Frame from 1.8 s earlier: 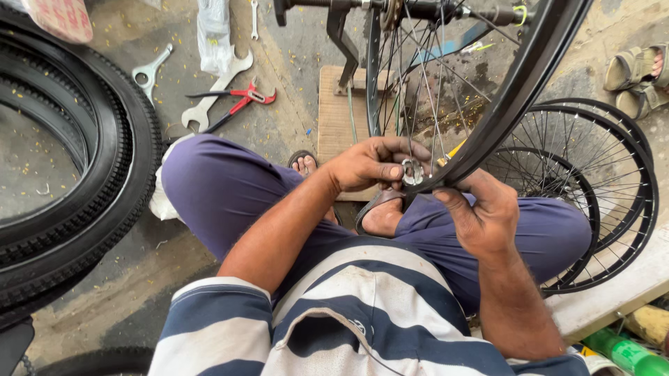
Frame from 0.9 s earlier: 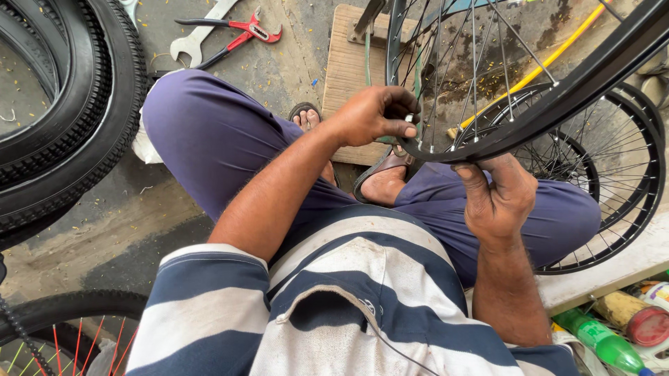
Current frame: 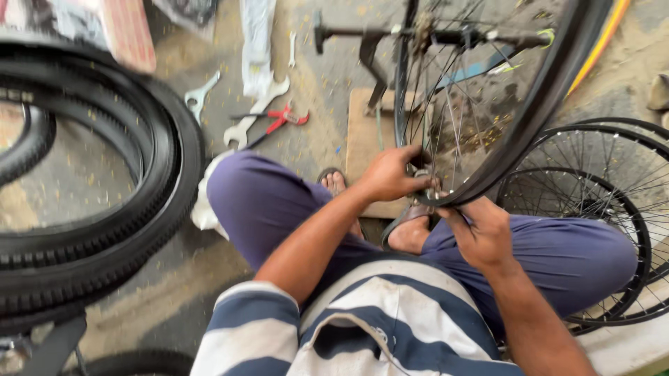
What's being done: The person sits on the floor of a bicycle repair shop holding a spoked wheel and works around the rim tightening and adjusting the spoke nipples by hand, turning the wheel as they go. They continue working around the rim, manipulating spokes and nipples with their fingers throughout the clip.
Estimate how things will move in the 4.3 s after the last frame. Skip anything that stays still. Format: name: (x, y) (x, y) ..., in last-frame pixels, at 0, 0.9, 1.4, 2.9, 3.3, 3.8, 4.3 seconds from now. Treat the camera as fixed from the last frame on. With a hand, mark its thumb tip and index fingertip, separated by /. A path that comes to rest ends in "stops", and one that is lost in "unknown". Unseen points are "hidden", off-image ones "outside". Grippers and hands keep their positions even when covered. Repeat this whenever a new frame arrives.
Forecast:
black spoked bicycle wheel: (481, 63) (445, 50) (463, 109) (485, 112) (497, 105) (498, 108) (506, 101)
round metal spoke wrench: (422, 175) hidden hidden (453, 171) (443, 169) (430, 168) hidden
left hand: (435, 182)/(428, 159) (383, 159)/(393, 155) (430, 216)/(432, 191) (410, 165)/(408, 153) (435, 142)/(421, 126) (427, 147)/(426, 134) (431, 163)/(419, 142)
right hand: (442, 207)/(443, 194) (397, 183)/(399, 163) (463, 163)/(455, 157) (442, 163)/(444, 153) (432, 160)/(429, 150) (426, 167)/(428, 157) (431, 195)/(434, 185)

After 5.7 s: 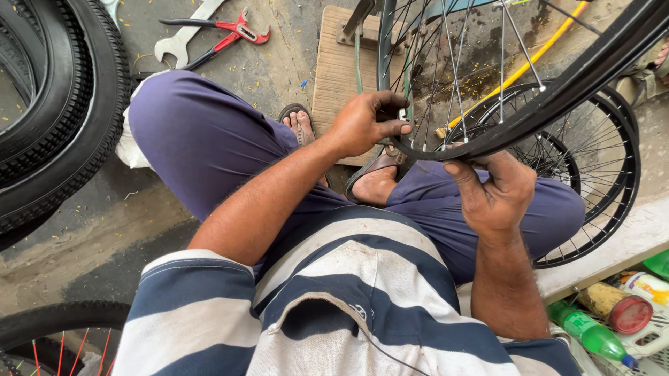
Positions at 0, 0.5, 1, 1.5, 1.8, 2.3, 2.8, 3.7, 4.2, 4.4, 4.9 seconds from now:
black spoked bicycle wheel: (497, 47) (495, 53) (501, 34) (497, 45) (499, 46) (501, 50) (494, 53) (498, 31) (498, 48) (495, 52) (493, 57)
round metal spoke wrench: (402, 116) (405, 122) (406, 124) (402, 111) (413, 135) (389, 83) (404, 125) (412, 133) (413, 127) (413, 125) (409, 133)
left hand: (406, 129)/(404, 106) (405, 131)/(413, 115) (421, 133)/(413, 109) (410, 116)/(392, 92) (405, 138)/(427, 122) (395, 91)/(400, 72) (402, 134)/(417, 117) (414, 147)/(428, 131) (428, 102)/(413, 61) stops
right hand: (445, 161)/(459, 147) (438, 163)/(447, 154) (436, 161)/(444, 149) (422, 161)/(432, 148) (460, 161)/(470, 152) (461, 164)/(471, 153) (466, 164)/(474, 146) (487, 134)/(476, 126) (413, 118)/(415, 98) (422, 129)/(422, 104) (425, 135)/(410, 113)

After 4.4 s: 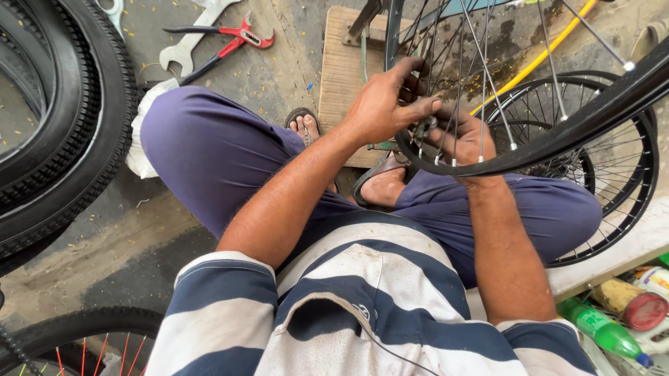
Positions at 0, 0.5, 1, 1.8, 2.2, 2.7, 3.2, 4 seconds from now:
black spoked bicycle wheel: (507, 52) (505, 57) (515, 41) (509, 46) (509, 53) (509, 57) (511, 52) (519, 24)
round metal spoke wrench: (422, 127) (418, 136) (415, 134) (410, 133) (415, 127) (413, 125) (433, 116) hidden
left hand: (436, 105)/(421, 61) (440, 108)/(423, 63) (437, 109)/(418, 60) (425, 65)/(417, 49) (433, 95)/(412, 50) (435, 97)/(413, 55) (417, 82)/(417, 69) (416, 122)/(402, 101)
right hand: (432, 132)/(431, 105) (435, 138)/(419, 115) (401, 129)/(420, 108) (418, 134)/(412, 114) (417, 126)/(414, 111) (406, 134)/(407, 112) (430, 118)/(432, 100) (405, 153)/(414, 146)

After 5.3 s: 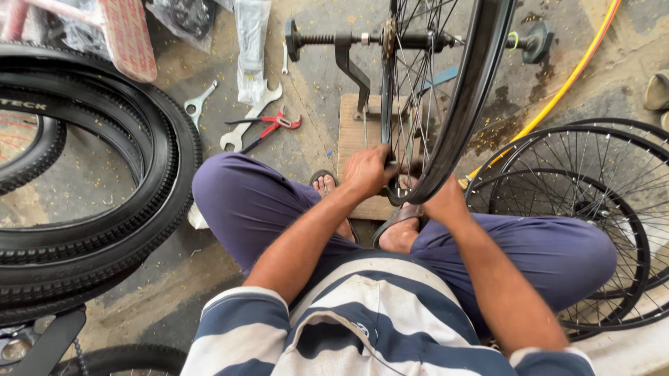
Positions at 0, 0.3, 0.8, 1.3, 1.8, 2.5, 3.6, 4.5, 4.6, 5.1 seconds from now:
black spoked bicycle wheel: (439, 57) (440, 64) (442, 108) (444, 122) (449, 125) (452, 125) (478, 106) (485, 92) (484, 94) (482, 101)
round metal spoke wrench: hidden hidden (422, 145) (430, 169) hidden hidden (415, 176) (415, 176) (411, 175) (417, 168)
left hand: (403, 166)/(387, 158) (395, 155)/(388, 152) (431, 195)/(421, 176) (389, 215)/(392, 195) (390, 215)/(393, 194) (393, 214)/(393, 194) (414, 154)/(416, 144) (411, 168)/(403, 149) (402, 143)/(400, 130) (412, 149)/(410, 138)
right hand: (405, 180)/(411, 168) (390, 175)/(399, 160) (427, 149)/(432, 140) (431, 167)/(427, 162) (413, 170)/(407, 173) (414, 165)/(406, 174) (419, 173)/(419, 161) (421, 173)/(419, 165) (418, 171)/(416, 164) (416, 168)/(415, 154)

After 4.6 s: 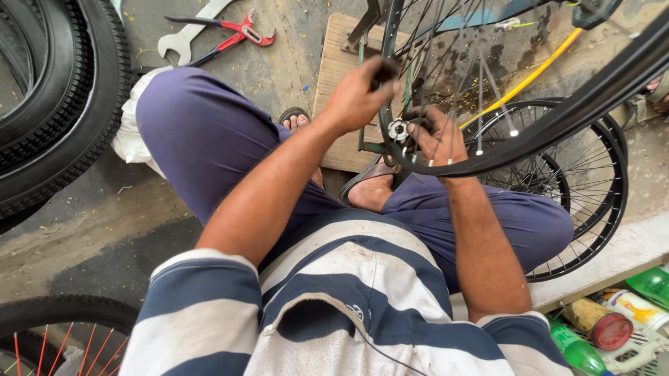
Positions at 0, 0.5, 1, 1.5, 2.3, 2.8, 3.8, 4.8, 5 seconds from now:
black spoked bicycle wheel: (502, 52) (499, 60) (497, 68) (495, 73) (495, 72) (495, 73) (495, 71) (497, 73) (498, 77)
round metal spoke wrench: (398, 129) (408, 123) (405, 121) (408, 125) (412, 130) (412, 143) hidden (406, 132) (410, 135)
left hand: (399, 92)/(397, 75) (411, 102)/(410, 88) (409, 109)/(413, 100) (410, 139)/(406, 120) (429, 104)/(413, 50) (417, 103)/(410, 54) (444, 113)/(430, 78) (428, 106)/(416, 66) (428, 106)/(414, 67)
right hand: (407, 127)/(406, 117) (407, 123)/(407, 106) (404, 129)/(411, 111) (408, 146)/(411, 130) (416, 119)/(415, 109) (426, 140)/(422, 128) (427, 129)/(431, 116) (401, 131)/(404, 121) (395, 129)/(420, 113)

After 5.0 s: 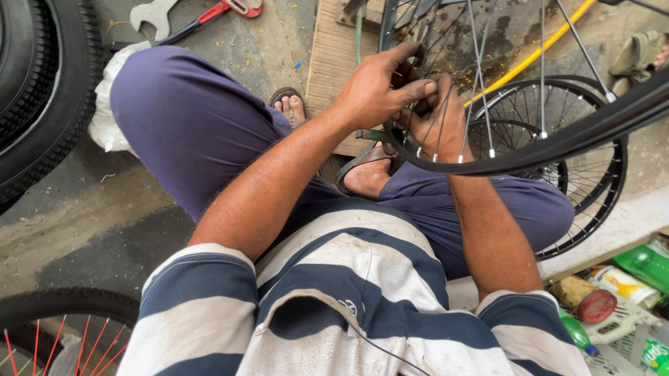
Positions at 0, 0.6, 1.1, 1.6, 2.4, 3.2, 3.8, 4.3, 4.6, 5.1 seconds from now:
black spoked bicycle wheel: (507, 57) (513, 49) (531, 26) (531, 29) (525, 37) (521, 43) outside outside outside (486, 5)
round metal spoke wrench: (410, 120) (425, 133) (439, 147) (421, 161) (420, 116) (408, 115) hidden hidden hidden hidden
left hand: (431, 89)/(416, 44) (425, 88)/(411, 42) (465, 87)/(448, 79) (455, 101)/(437, 80) (428, 91)/(414, 53) (425, 88)/(414, 54) (419, 85)/(408, 52) (392, 82)/(386, 49) (370, 72)/(373, 45) (402, 87)/(397, 47)
right hand: (394, 112)/(422, 96) (390, 113)/(393, 112) (461, 150)/(436, 115) (442, 162)/(418, 134) (416, 120)/(423, 99) (406, 117)/(406, 109) (396, 113)/(391, 104) (375, 116)/(383, 106) (371, 103)/(374, 86) (396, 108)/(394, 88)

